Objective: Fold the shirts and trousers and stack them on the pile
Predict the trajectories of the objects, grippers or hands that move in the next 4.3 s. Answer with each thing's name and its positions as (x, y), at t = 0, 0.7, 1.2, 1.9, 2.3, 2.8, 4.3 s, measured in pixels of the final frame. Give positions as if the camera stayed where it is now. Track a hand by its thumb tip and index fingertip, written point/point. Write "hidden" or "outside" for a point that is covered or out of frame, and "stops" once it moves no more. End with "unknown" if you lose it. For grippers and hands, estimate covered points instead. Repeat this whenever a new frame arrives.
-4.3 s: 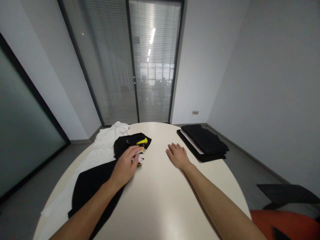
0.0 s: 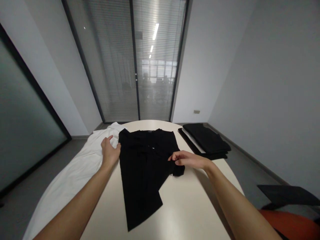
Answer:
black printed sleeveless shirt: (146, 167) (148, 164) (148, 160) (150, 163) (153, 162) (154, 163) (157, 180)
right hand: (174, 162)/(175, 164) (181, 141)/(182, 145) (180, 165)/(177, 160) (177, 164)/(177, 164) (181, 189)/(167, 179) (178, 191)/(163, 174) (183, 145)/(182, 141)

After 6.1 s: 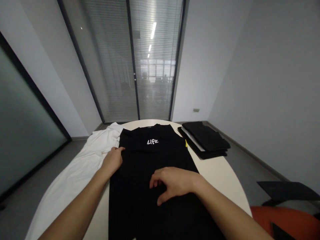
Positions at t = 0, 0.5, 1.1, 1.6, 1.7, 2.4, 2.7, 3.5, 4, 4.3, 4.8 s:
left hand: (121, 155)/(124, 148) (122, 152)/(126, 148) (123, 152)/(126, 148) (122, 151)/(122, 145) (122, 152)/(122, 146) (116, 146)/(117, 144) (117, 147)/(119, 145) (116, 150)/(120, 145) (136, 159)/(136, 156) (141, 170)/(141, 167) (138, 174)/(139, 171)
right hand: (159, 204)/(152, 188) (168, 185)/(162, 182) (148, 221)/(144, 210) outside outside/(148, 223) (189, 172)/(183, 162) (193, 166)/(188, 160) (201, 166)/(193, 160) (183, 163)/(181, 157) (177, 172)/(175, 168) (180, 170)/(178, 168)

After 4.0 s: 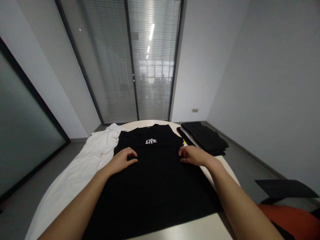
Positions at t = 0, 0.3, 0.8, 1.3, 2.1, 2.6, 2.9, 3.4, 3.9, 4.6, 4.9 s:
black printed sleeveless shirt: (152, 175) (152, 176) (152, 176) (153, 176) (154, 181) (157, 181) (156, 180) (156, 178) (156, 177) (153, 175) (153, 175)
left hand: (136, 159)/(136, 156) (141, 171)/(141, 167) (138, 175)/(138, 172) (133, 171)/(134, 174) (129, 196)/(133, 197) (150, 170)/(149, 155) (149, 167)/(146, 153) (150, 170)/(147, 155) (151, 173)/(152, 156) (151, 172)/(152, 155) (152, 165)/(150, 154)
right hand: (182, 162)/(181, 157) (177, 172)/(174, 168) (179, 170)/(177, 168) (182, 161)/(180, 163) (190, 182)/(188, 184) (169, 156)/(168, 147) (168, 153)/(168, 145) (174, 140)/(175, 139) (169, 144)/(174, 142) (152, 142)/(157, 136) (153, 142)/(157, 137)

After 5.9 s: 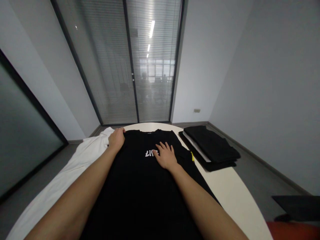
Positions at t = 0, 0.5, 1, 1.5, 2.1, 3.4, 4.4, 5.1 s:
black printed sleeveless shirt: (149, 185) (148, 187) (146, 192) (146, 192) (144, 194) (147, 186) (150, 193) (151, 192)
left hand: (122, 135)/(124, 133) (127, 142)/(122, 137) (119, 153)/(115, 149) (116, 152)/(112, 147) (122, 155)/(121, 154) (123, 157)/(126, 149) (116, 154)/(117, 153) (118, 153)/(121, 150)
right hand: (153, 151)/(156, 145) (153, 151)/(155, 146) (153, 152)/(155, 146) (153, 151)/(155, 147) (153, 152)/(155, 147) (128, 135)/(130, 136) (159, 139)/(161, 135) (165, 141)/(169, 137)

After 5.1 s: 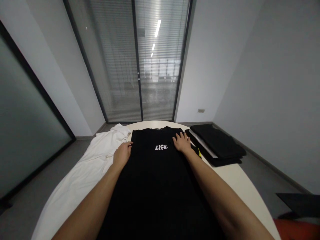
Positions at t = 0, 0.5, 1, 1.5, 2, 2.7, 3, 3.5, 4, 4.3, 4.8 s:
left hand: (131, 146)/(133, 143) (127, 147)/(130, 143) (129, 147)/(130, 144) (130, 149)/(133, 145) (133, 149)/(134, 145) (134, 147)/(133, 144) (130, 150)/(128, 152) stops
right hand: (174, 138)/(176, 134) (145, 149)/(143, 145) (143, 148)/(143, 149) (148, 139)/(147, 136) (151, 141)/(148, 140) (161, 147)/(165, 141) (160, 147)/(164, 140) (157, 155)/(159, 146) (161, 151)/(161, 146) (175, 154)/(175, 147) (178, 154)/(179, 149)

